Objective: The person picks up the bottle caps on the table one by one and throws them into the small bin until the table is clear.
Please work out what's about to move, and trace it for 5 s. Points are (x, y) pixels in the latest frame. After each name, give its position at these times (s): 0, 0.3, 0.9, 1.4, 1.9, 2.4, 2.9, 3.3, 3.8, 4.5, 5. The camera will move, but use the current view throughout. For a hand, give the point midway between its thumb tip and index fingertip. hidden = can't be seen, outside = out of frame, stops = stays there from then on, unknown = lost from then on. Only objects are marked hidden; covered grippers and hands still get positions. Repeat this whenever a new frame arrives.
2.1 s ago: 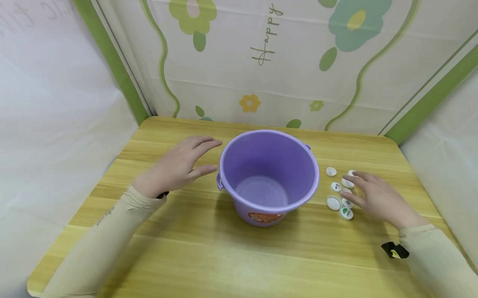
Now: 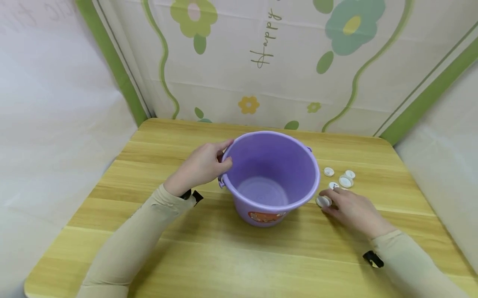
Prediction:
large white bottle cap: (323, 201) (326, 202) (330, 195) (345, 175) (343, 156) (331, 144) (312, 134) (298, 128) (282, 139) (270, 155) (266, 159)
right hand: (323, 204) (325, 206) (328, 197) (343, 177) (341, 157) (328, 143) (308, 133) (295, 130) (278, 143) (266, 158) (262, 161)

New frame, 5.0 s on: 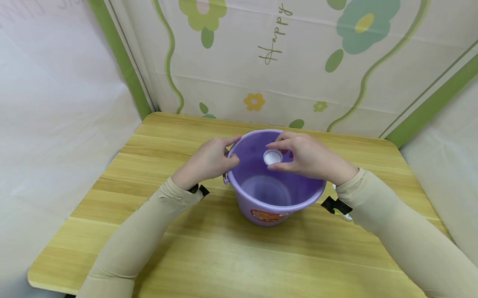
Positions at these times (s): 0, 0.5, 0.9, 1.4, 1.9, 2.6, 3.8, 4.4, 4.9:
small white bottle cap with printed code: (334, 172) (334, 172) (334, 172) (334, 172) (334, 172) (334, 172) (334, 171) (338, 149) (323, 145)
right hand: (269, 159) (269, 160) (301, 133) (336, 138) (342, 156) (339, 171) (334, 173) (338, 150) (324, 146)

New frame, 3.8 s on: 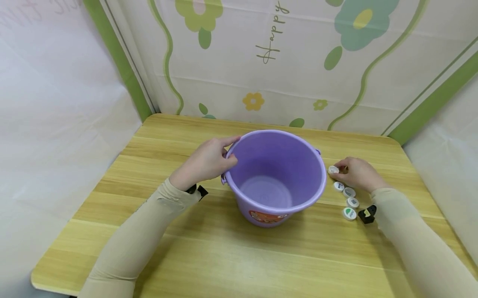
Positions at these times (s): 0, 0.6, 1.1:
small white bottle cap with printed code: (333, 171) (335, 148) (317, 144)
right hand: (334, 172) (337, 149) (322, 145)

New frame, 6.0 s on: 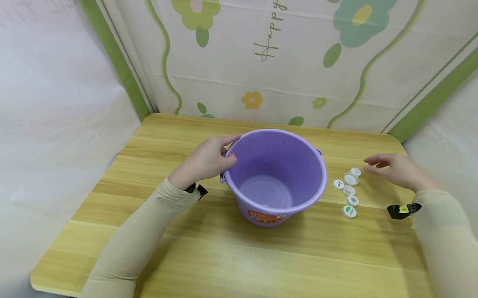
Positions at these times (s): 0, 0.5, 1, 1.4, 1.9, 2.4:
large translucent white bottle cap: (351, 179) (351, 179) (351, 178) (351, 177) (353, 162) (343, 143)
right hand: (367, 165) (357, 175) (352, 179) (350, 178) (354, 161) (344, 143)

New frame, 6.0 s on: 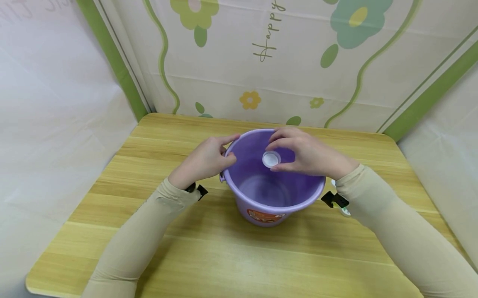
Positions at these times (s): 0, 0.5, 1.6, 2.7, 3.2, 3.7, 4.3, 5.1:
large translucent white bottle cap: (271, 160) (268, 167) hidden (281, 200) stops
right hand: (271, 163) (269, 164) (332, 137) (360, 165) (358, 167) (355, 168) (354, 174) (354, 174)

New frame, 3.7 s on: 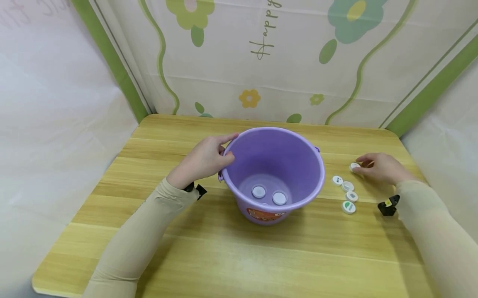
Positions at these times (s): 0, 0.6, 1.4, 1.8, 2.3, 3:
small white bottle cap: (355, 167) (354, 168) (355, 170) (353, 167) (351, 153) (335, 132)
right hand: (356, 165) (356, 171) (356, 171) (354, 168) (351, 156) (335, 135)

